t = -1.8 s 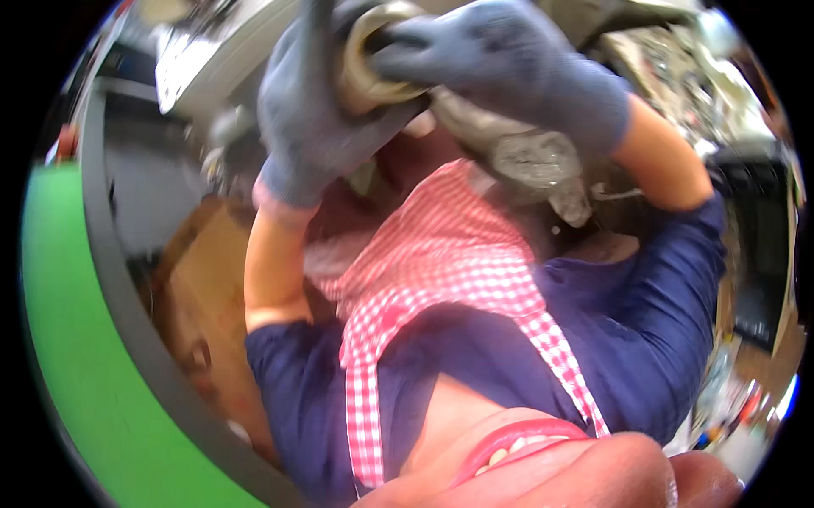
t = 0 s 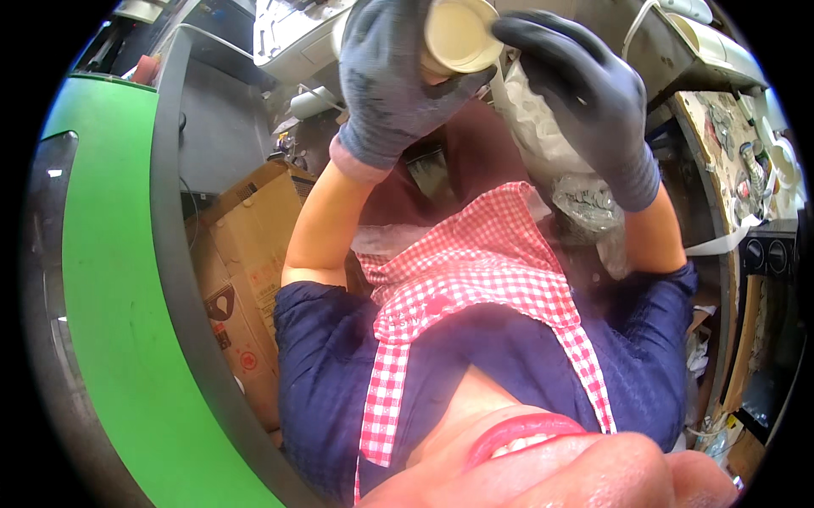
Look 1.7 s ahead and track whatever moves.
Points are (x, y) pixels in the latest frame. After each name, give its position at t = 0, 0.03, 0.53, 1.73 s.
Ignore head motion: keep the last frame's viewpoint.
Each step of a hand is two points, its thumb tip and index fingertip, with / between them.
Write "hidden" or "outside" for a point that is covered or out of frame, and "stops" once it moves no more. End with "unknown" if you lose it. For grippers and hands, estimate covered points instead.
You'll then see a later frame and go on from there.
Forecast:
white plastic jug with handle: (435, 33) (405, 34) (372, 64) (344, 79)
left hand: (491, 58)/outside (491, 61)/outside (475, 105)/(473, 36) (319, 78)/(247, 58)
right hand: (521, 70)/(511, 18) (510, 73)/(501, 30) (478, 90)/(461, 74) (467, 138)/(473, 132)

